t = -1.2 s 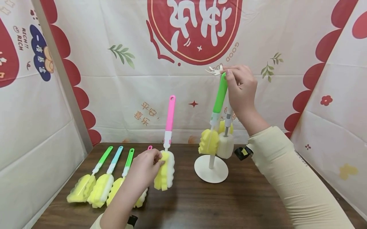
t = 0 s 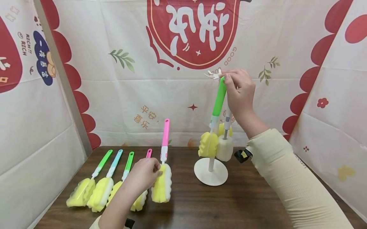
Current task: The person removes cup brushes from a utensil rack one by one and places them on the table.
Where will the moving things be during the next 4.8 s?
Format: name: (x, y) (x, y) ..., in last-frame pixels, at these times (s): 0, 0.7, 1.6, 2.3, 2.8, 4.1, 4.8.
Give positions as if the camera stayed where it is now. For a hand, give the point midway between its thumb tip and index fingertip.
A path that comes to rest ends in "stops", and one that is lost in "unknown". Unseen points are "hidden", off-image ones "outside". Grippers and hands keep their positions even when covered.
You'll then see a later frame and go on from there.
pink-handled sponge cup brush: (163, 160) (161, 165) (159, 170) (160, 172) (161, 172) (160, 177) (161, 177)
left hand: (167, 173) (164, 177) (164, 181) (164, 183) (165, 183) stops

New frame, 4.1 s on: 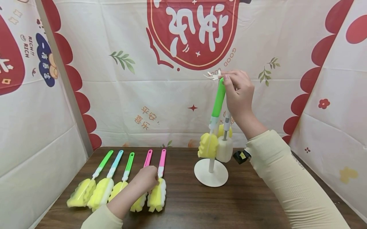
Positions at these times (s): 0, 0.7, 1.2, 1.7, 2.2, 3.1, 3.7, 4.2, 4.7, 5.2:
left hand: (164, 182) (166, 184) (166, 183) (167, 180) (175, 176) (191, 170) (196, 169) (198, 166) stops
right hand: (229, 77) (229, 76) (229, 76) (229, 76) (228, 76) (230, 76) (235, 73) (235, 69) (228, 75) (229, 75)

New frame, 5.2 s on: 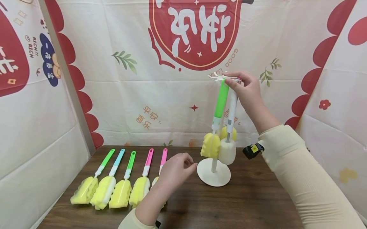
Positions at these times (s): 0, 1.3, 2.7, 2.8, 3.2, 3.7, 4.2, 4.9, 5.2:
left hand: (200, 165) (216, 153) (219, 148) (219, 147) (219, 147) (216, 146) (212, 143) stops

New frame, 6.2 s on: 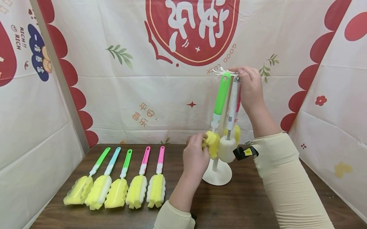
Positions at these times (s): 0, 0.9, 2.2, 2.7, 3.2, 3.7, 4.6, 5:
green-handled sponge cup brush: (217, 117) (216, 117) (209, 117) (203, 118) (197, 128) (193, 136) (188, 150) (183, 156)
left hand: (212, 142) (212, 143) (208, 144) (206, 147) (203, 154) (197, 163) (192, 175) (187, 179)

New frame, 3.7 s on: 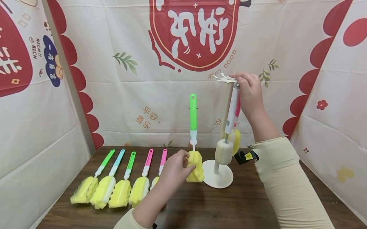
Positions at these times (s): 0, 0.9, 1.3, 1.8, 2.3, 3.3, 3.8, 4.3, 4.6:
green-handled sponge cup brush: (194, 138) (189, 151) (185, 157) (181, 161) (180, 165) (182, 173) (178, 176) stops
left hand: (198, 163) (193, 174) (188, 179) (183, 182) (182, 185) (184, 189) (184, 189) stops

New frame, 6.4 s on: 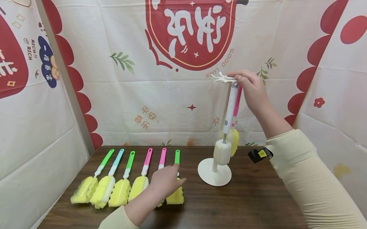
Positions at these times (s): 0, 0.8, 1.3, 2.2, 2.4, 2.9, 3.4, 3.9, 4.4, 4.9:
white utensil rack with round base: (221, 130) (221, 130) (221, 130) (224, 129) (226, 129) (229, 129) stops
left hand: (188, 177) (199, 171) (204, 171) (206, 172) (207, 172) (208, 170) (210, 166) (214, 158) (219, 151) (224, 149)
right hand: (238, 75) (238, 77) (239, 79) (241, 79) (242, 79) stops

